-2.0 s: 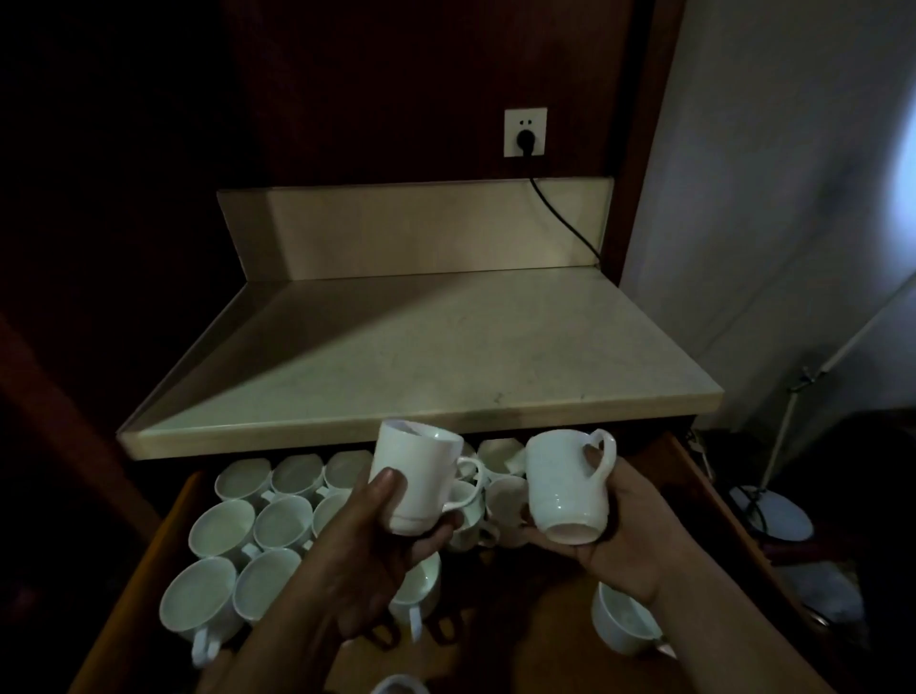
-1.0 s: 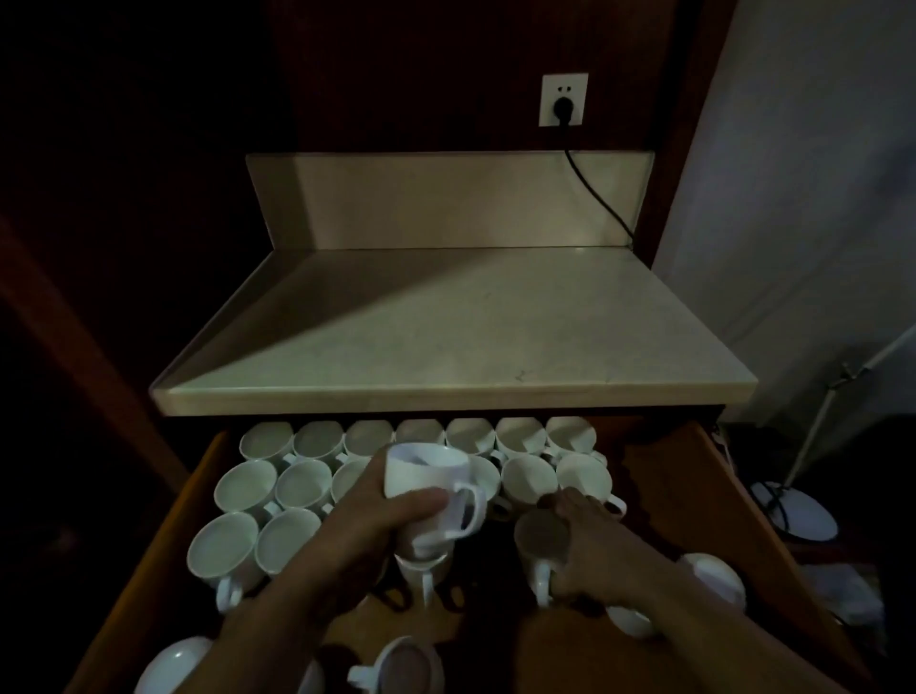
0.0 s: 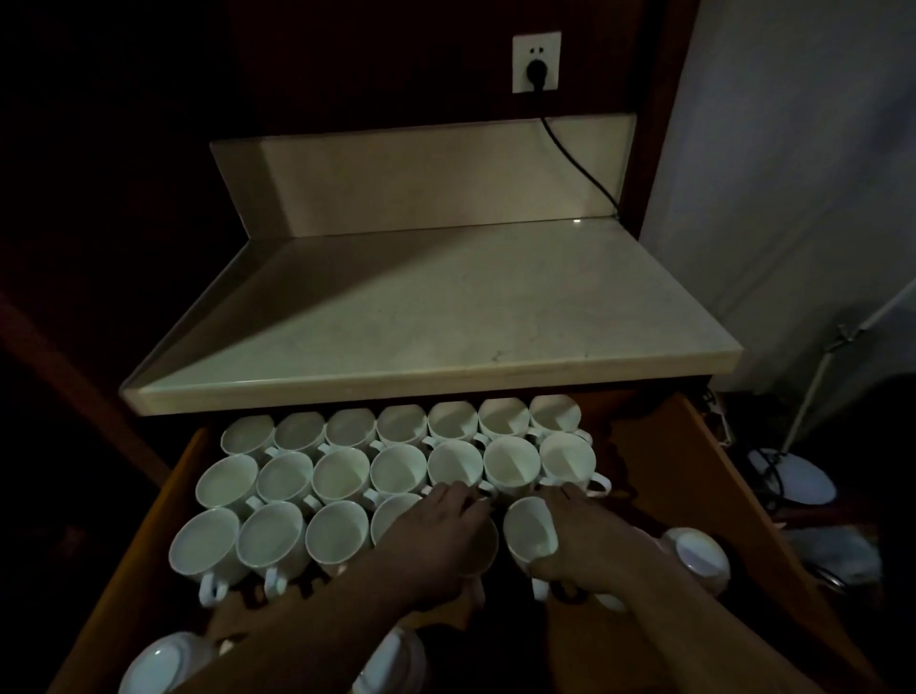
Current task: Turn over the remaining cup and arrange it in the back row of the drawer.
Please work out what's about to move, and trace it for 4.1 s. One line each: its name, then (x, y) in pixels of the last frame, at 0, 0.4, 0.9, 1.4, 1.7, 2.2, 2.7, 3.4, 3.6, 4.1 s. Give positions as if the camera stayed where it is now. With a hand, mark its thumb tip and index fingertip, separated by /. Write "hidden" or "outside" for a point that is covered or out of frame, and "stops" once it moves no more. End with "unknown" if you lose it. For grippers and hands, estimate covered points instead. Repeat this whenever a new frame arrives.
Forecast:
white ceramic mug: (477, 544) (471, 531) (472, 523) (460, 519) stops
white ceramic mug: (613, 600) (613, 600) (613, 600) (632, 572) (614, 524) (616, 519) (618, 520) (610, 520) stops
left hand: (463, 570)/(488, 500) (448, 595)/(455, 573) (471, 560)/(484, 535) (540, 558)/(545, 553) (518, 558)/(528, 553) (535, 559)/(535, 555) (525, 568)/(537, 560) (541, 558)/(547, 549) (540, 558)/(544, 549) (551, 555)/(544, 548)
right hand: (522, 563)/(533, 489) (522, 566)/(538, 503) (550, 510)/(563, 479) (618, 599)/(616, 510) (577, 544)/(601, 486) (585, 543)/(613, 493) (611, 549)/(621, 501) (590, 554)/(616, 492) (587, 557)/(612, 492) (625, 567)/(616, 518)

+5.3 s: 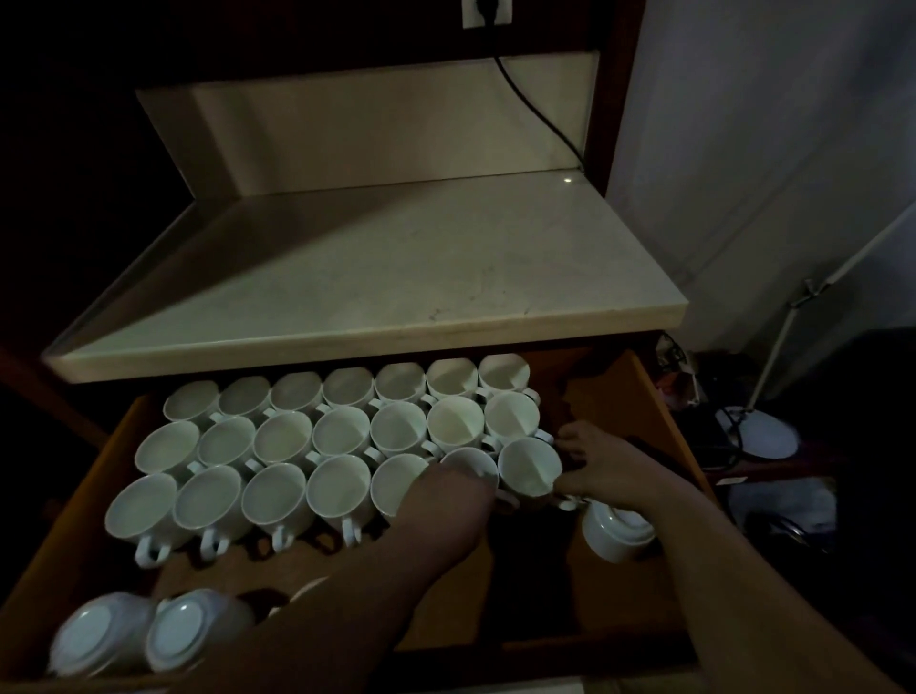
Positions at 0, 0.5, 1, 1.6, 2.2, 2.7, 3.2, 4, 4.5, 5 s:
white ceramic mug: (276, 499) (276, 499) (276, 499) (276, 499) (276, 499) (276, 499) (283, 495) (268, 485) (254, 490) (242, 488)
white ceramic mug: (146, 514) (146, 514) (146, 514) (146, 514) (146, 514) (146, 514) (146, 514) (146, 514) (117, 506) (82, 498)
left hand: (491, 499)/(486, 483) (474, 504)/(479, 482) (392, 523)/(399, 502) (418, 512)/(414, 499) (344, 505)/(354, 491) (364, 510)/(356, 501) (289, 506)/(301, 489) (268, 516)/(279, 504) (165, 523)/(160, 529) (181, 523)/(196, 506)
right hand: (555, 493)/(560, 436) (561, 452)/(558, 460) (480, 486)/(485, 456) (478, 493)/(482, 472) (437, 479)/(432, 457) (417, 495)/(417, 476) (374, 485)/(373, 465) (297, 513)/(311, 504) (244, 518)/(254, 516) (223, 517)/(250, 513)

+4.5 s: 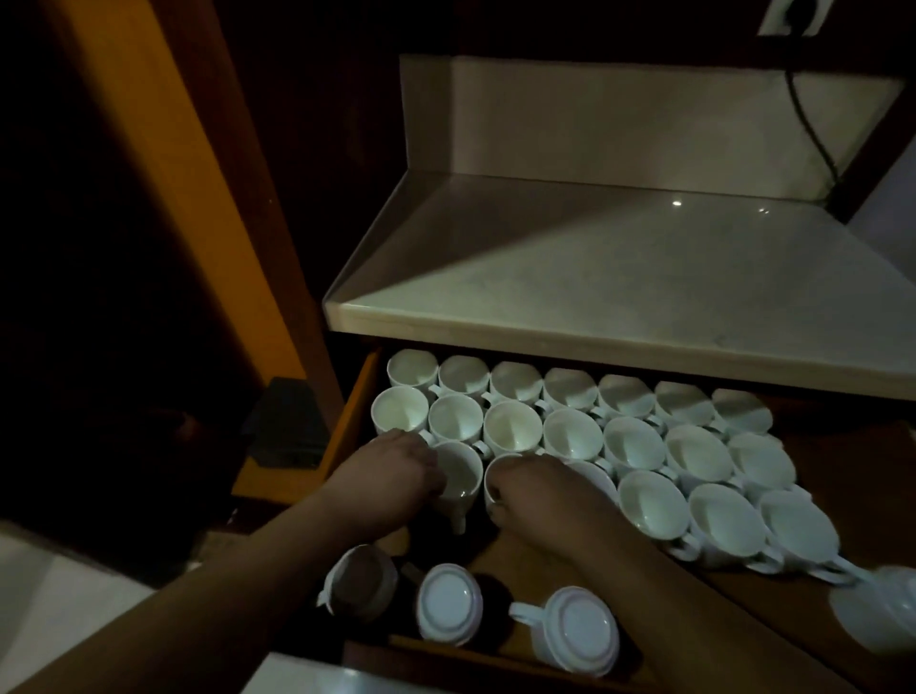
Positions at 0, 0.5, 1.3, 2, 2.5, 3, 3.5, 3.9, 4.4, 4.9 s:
white ceramic mug: (359, 582) (359, 582) (359, 582) (377, 580) (382, 576) (398, 437) (391, 440) (385, 476) (381, 548) (378, 546)
white ceramic mug: (449, 604) (449, 604) (449, 604) (450, 602) (476, 602) (536, 452) (530, 466) (522, 468) (473, 580) (443, 583)
left hand: (431, 493)/(424, 498) (453, 498)/(456, 482) (385, 491)/(384, 484) (394, 578)/(395, 552) (393, 599)/(404, 536) (363, 425)/(397, 421) (379, 433)/(402, 403) (384, 464)/(389, 402) (370, 603)/(409, 504) (357, 564)/(414, 515)
right hand: (500, 506)/(515, 507) (493, 503)/(510, 503) (449, 506)/(455, 503) (420, 618)/(416, 561) (455, 606)/(465, 569) (559, 501)/(538, 407) (545, 438)/(545, 385) (529, 457)/(536, 417) (473, 601)/(514, 581) (433, 620)/(476, 596)

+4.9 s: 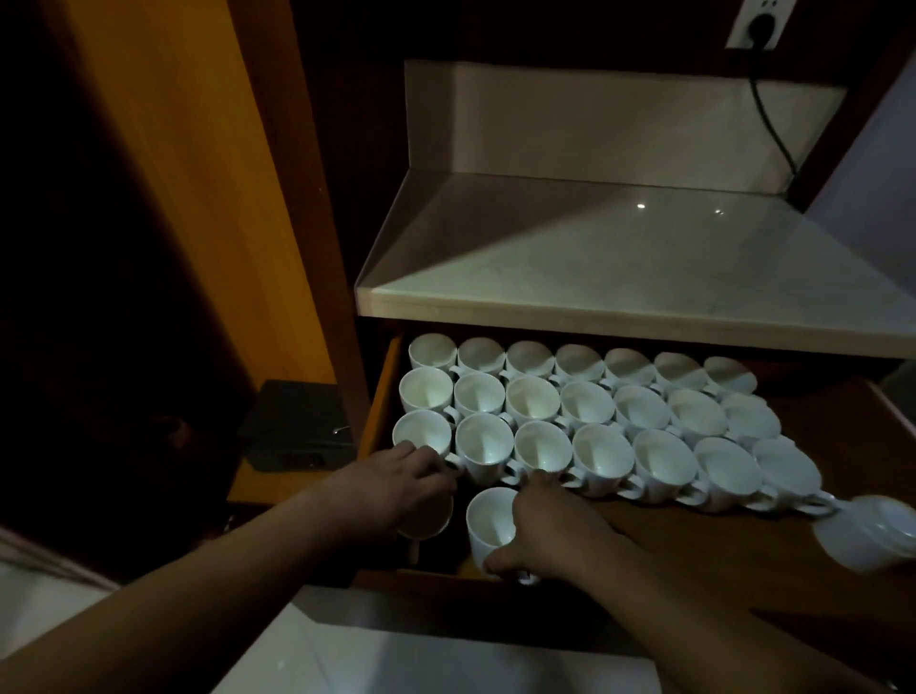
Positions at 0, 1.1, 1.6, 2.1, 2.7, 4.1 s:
white ceramic mug: (424, 509) (419, 496) (407, 494) stops
white ceramic mug: (497, 529) (484, 503) (497, 502) (510, 501) stops
white ceramic mug: (610, 569) (610, 569) (610, 569) (629, 555) (677, 549) (632, 394)
white ceramic mug: (866, 534) (866, 534) (866, 534) (860, 537) (861, 526) (760, 386)
left hand: (411, 523)/(460, 476) (422, 528)/(430, 516) (585, 522)/(581, 502) (703, 604)/(653, 559) (717, 560)/(681, 503) (661, 375)/(648, 386)
right hand: (489, 563)/(526, 540) (481, 538)/(514, 528) (614, 496)/(619, 485) (882, 509)/(892, 480) (895, 537)/(899, 507) (839, 389)/(785, 387)

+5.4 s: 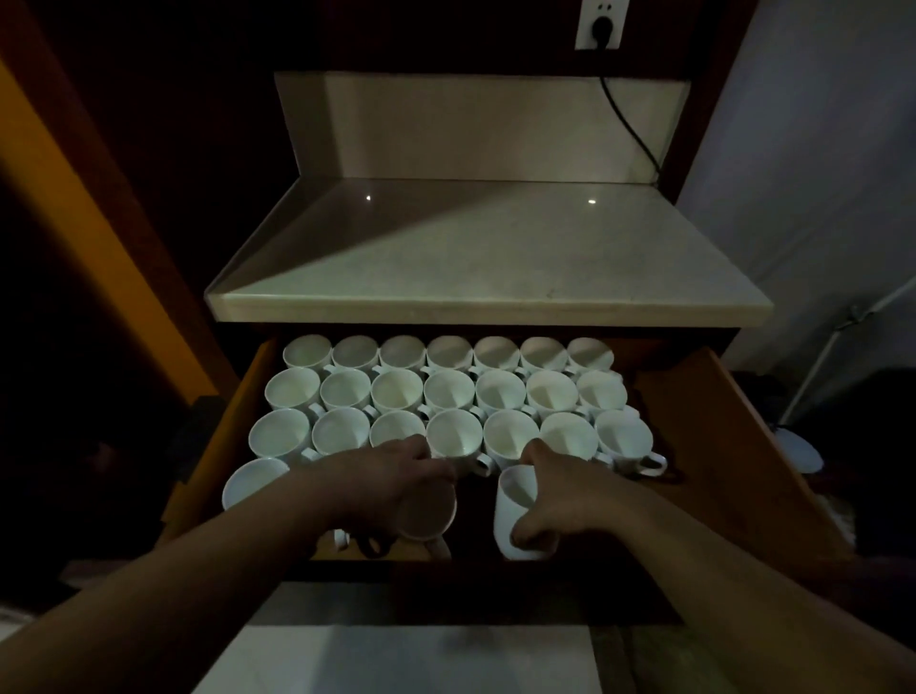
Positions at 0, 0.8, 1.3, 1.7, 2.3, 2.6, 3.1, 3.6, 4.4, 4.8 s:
white ceramic mug: (424, 511) (409, 507) (405, 501) (408, 500) (401, 500) (397, 501) (408, 498) (404, 490) (403, 489) (392, 499)
white ceramic mug: (524, 512) (480, 518) (480, 522) (461, 515) (458, 496) stops
left hand: (397, 540)/(465, 466) (382, 537)/(432, 464) (385, 526)/(399, 515) (380, 522)/(391, 519) (380, 518)/(400, 506) (376, 519)/(397, 502) (382, 519)/(398, 510) (394, 509)/(401, 493) (389, 513)/(406, 506) (348, 506)/(361, 493)
right hand: (521, 540)/(526, 470) (433, 541)/(495, 481) (480, 562)/(486, 499) (456, 558)/(477, 512) (452, 527)/(466, 482) (474, 534)/(473, 497) (478, 533)/(486, 505) (508, 523)/(493, 505) (495, 528)/(489, 509) (487, 503)/(486, 498)

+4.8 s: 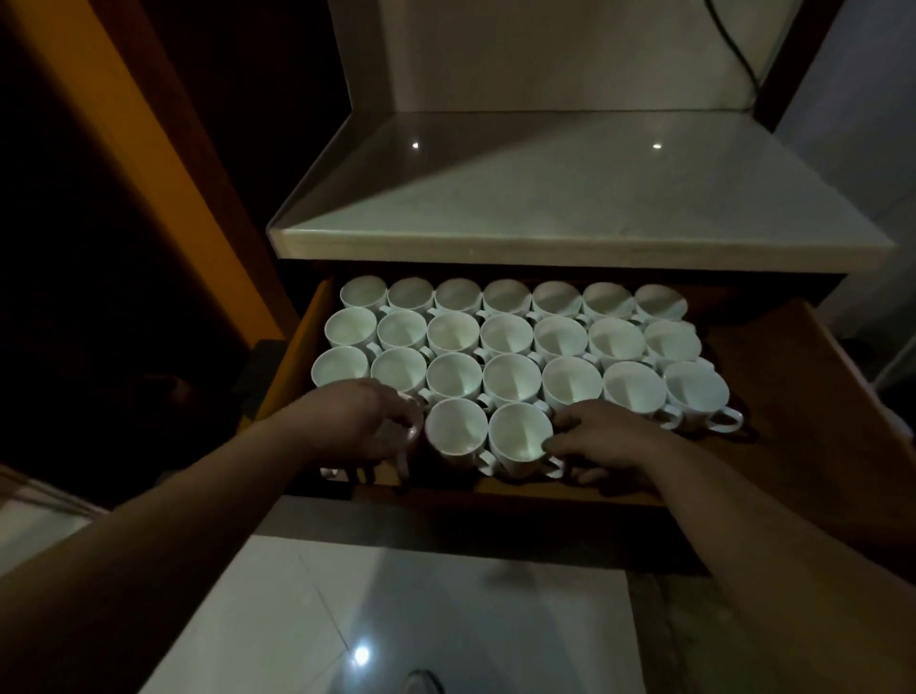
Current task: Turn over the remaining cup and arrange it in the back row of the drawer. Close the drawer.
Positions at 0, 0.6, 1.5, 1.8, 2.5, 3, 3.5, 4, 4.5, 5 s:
white ceramic mug: (321, 418) (321, 418) (329, 423) (336, 423) (344, 417) (330, 415) (333, 408) stops
white ceramic mug: (399, 428) (394, 422) (383, 425) (382, 427) (381, 421) (385, 422) (399, 405) stops
left hand: (409, 439)/(421, 427) (396, 446)/(398, 437) (299, 440)/(324, 419) (317, 433)/(329, 431) (325, 437)/(321, 438) (341, 426)/(344, 418) (430, 442)/(426, 425) (517, 520)/(478, 490) (516, 435)/(483, 420) (518, 335)/(481, 337)
right hand: (547, 446)/(545, 442) (528, 458)/(530, 431) (397, 423)/(388, 401) (387, 446)/(388, 430) (386, 445)/(394, 446) (393, 440)/(393, 408) (559, 450)/(556, 422) (670, 533)/(712, 531) (647, 451)/(698, 456) (628, 343)/(663, 352)

